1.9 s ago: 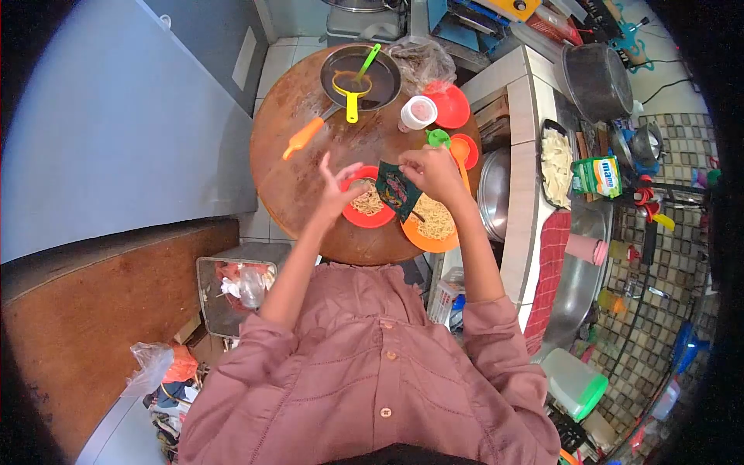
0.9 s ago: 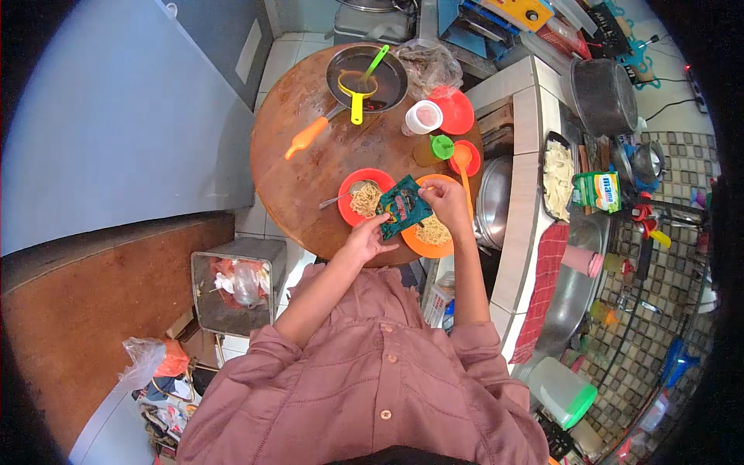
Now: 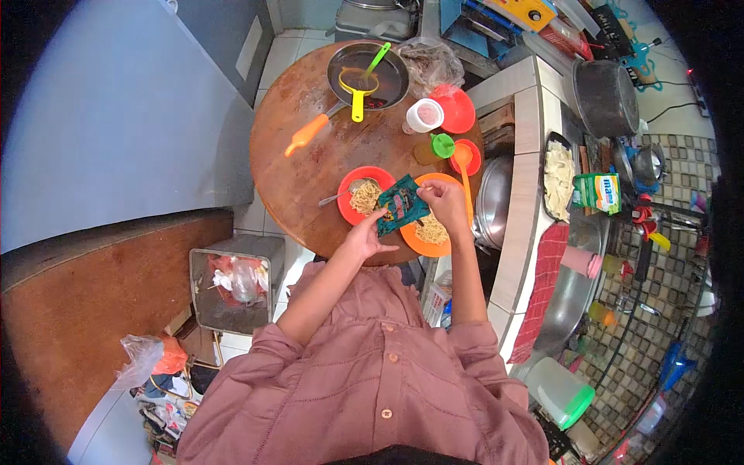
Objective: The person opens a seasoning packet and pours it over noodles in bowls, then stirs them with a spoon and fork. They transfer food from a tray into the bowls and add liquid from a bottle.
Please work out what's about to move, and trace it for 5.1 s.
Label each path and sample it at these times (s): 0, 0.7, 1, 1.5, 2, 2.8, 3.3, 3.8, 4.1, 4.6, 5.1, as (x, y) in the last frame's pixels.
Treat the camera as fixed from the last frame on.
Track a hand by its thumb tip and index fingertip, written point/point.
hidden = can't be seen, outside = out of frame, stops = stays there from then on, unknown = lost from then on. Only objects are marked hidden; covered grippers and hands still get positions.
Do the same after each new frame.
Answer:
dark green seasoning packet: (401, 206) (394, 210) (396, 213) (400, 211) (399, 207) (447, 71) (443, 78) stops
metal spoon: (372, 186) (372, 186) (372, 186) (372, 186) (372, 186) (372, 186) (372, 186) (372, 186) (395, 197) (388, 210) (390, 210)
metal fork: (330, 199) (330, 199) (330, 199) (330, 199) (330, 199) (330, 199) (330, 199) (343, 192) (349, 196) (361, 206) (359, 207)
left hand: (385, 210)/(388, 205) (378, 209)/(379, 206) (377, 210)/(382, 209) (337, 220)/(332, 234) (319, 222)/(329, 226) (292, 235)/(300, 234) (322, 221)/(310, 212) (331, 200)/(330, 190) (339, 201)/(339, 193) (354, 214)/(354, 208) (352, 210)/(352, 206)
right hand: (420, 191)/(421, 189) (413, 197)/(414, 195) (414, 202)/(415, 198) (421, 203)/(423, 200) (420, 207)/(422, 204) (460, 88)/(467, 87) (462, 131)/(459, 131) (417, 214)/(418, 211) (414, 197)/(415, 195) (400, 224)/(400, 219) (418, 215)/(412, 215)

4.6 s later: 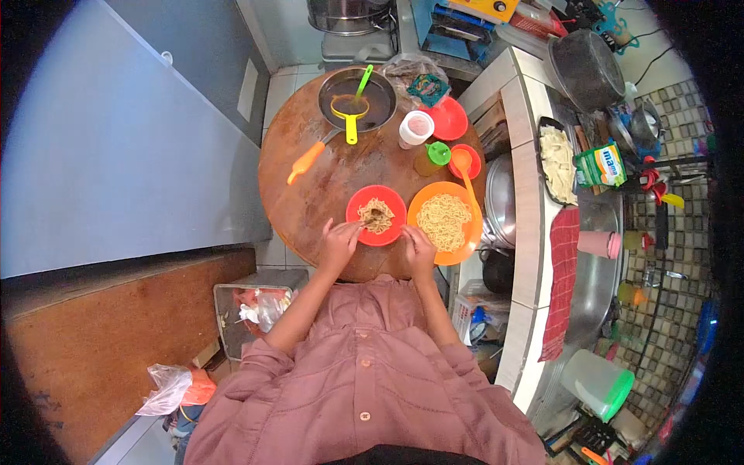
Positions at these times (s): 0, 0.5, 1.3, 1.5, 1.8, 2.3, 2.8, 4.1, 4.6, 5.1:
metal spoon: (389, 221) (394, 222) (403, 214) (400, 211) (379, 236) (402, 215) (405, 218) (396, 215) (394, 229) (402, 218)
left hand: (360, 231)/(360, 225) (358, 228)/(358, 224) (351, 217)/(349, 215) (348, 220)/(346, 220) (356, 218)/(353, 220) (350, 219)/(346, 221) (351, 214)/(347, 217) (351, 208)/(346, 212) (354, 215)/(349, 215) (346, 216)/(342, 216)
right hand: (406, 234)/(405, 229) (424, 224)/(418, 225) (430, 226)/(425, 225) (419, 220)/(416, 217) (392, 249)/(392, 244) (423, 221)/(420, 219) (423, 228)/(420, 226) (425, 219)/(418, 218) (421, 229)/(416, 229) (427, 223)/(422, 223)

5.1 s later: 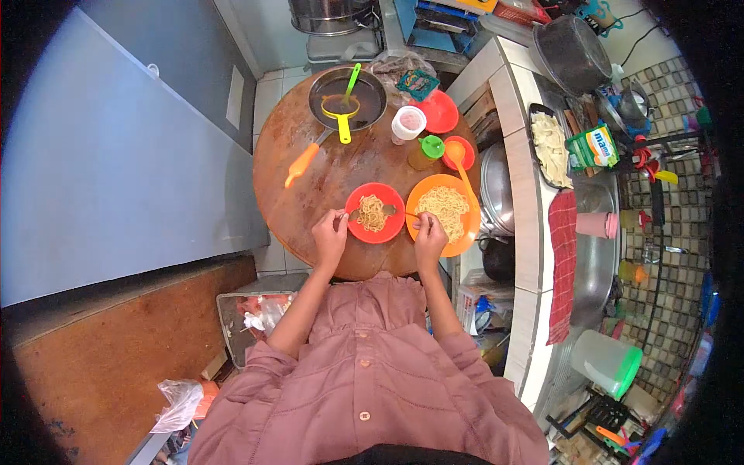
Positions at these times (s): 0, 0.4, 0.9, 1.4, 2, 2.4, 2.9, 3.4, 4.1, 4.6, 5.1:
metal spoon: (402, 213) (399, 221) (395, 224) (406, 207) (413, 209) (402, 216) (396, 224) (406, 209) (405, 216) (407, 204) (382, 235)
right hand: (427, 217)/(422, 217) (432, 219)/(424, 221) (420, 219)/(415, 221) (421, 215)/(422, 213) (439, 215)/(435, 216) (429, 217)/(424, 217) (426, 221)/(420, 220) (428, 209)/(424, 209) (420, 216)/(419, 215) (430, 208)/(425, 206) (395, 252)/(393, 246)

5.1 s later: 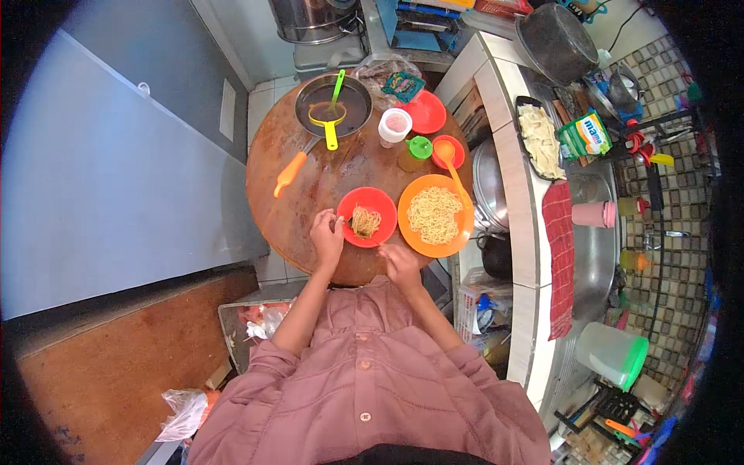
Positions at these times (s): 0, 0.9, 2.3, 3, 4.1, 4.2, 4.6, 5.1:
metal spoon: (372, 238) (374, 237) (396, 225) (390, 215) (390, 219) (398, 212) (389, 226) (380, 232)
right hand: (385, 255)/(383, 249) (389, 248)/(386, 245) (427, 226)/(420, 226) (409, 223)/(407, 221) (424, 219)/(418, 218) (423, 215)/(419, 215) (421, 221)/(414, 223) (408, 235)/(402, 234)

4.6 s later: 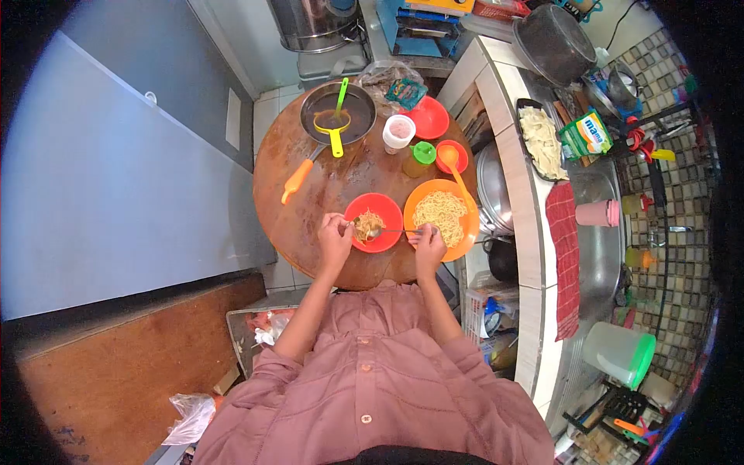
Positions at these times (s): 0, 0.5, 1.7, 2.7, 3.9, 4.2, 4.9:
right hand: (426, 225)/(420, 227) (414, 239)/(408, 239) (422, 233)/(416, 232) (407, 254)/(404, 248) (430, 241)/(424, 240) (424, 224)/(418, 221) (410, 246)/(408, 240)

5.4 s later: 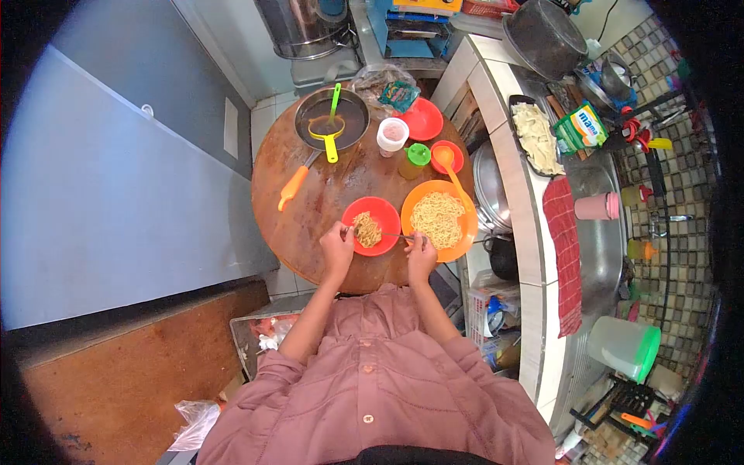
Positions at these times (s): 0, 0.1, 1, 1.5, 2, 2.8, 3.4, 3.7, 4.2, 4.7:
metal spoon: (392, 235) (395, 229) (406, 226) (400, 227) (399, 217) (398, 216) (403, 227) (396, 218) (406, 232) (387, 242)
left hand: (350, 228)/(346, 232) (349, 225)/(345, 230) (347, 227)/(342, 231) (348, 225)/(343, 230) (343, 227)/(337, 232) (346, 230)/(341, 233) (348, 231)/(343, 234) (359, 237)/(352, 240) (345, 232)/(340, 236) (332, 228)/(329, 234)
right hand: (418, 234)/(410, 236) (417, 233)/(411, 231) (428, 235)/(425, 231) (426, 229)/(421, 228) (419, 222)/(416, 218) (424, 224)/(418, 220) (428, 230)/(422, 228) (416, 222)/(410, 219) (436, 241)/(428, 238) (412, 248)/(405, 247)

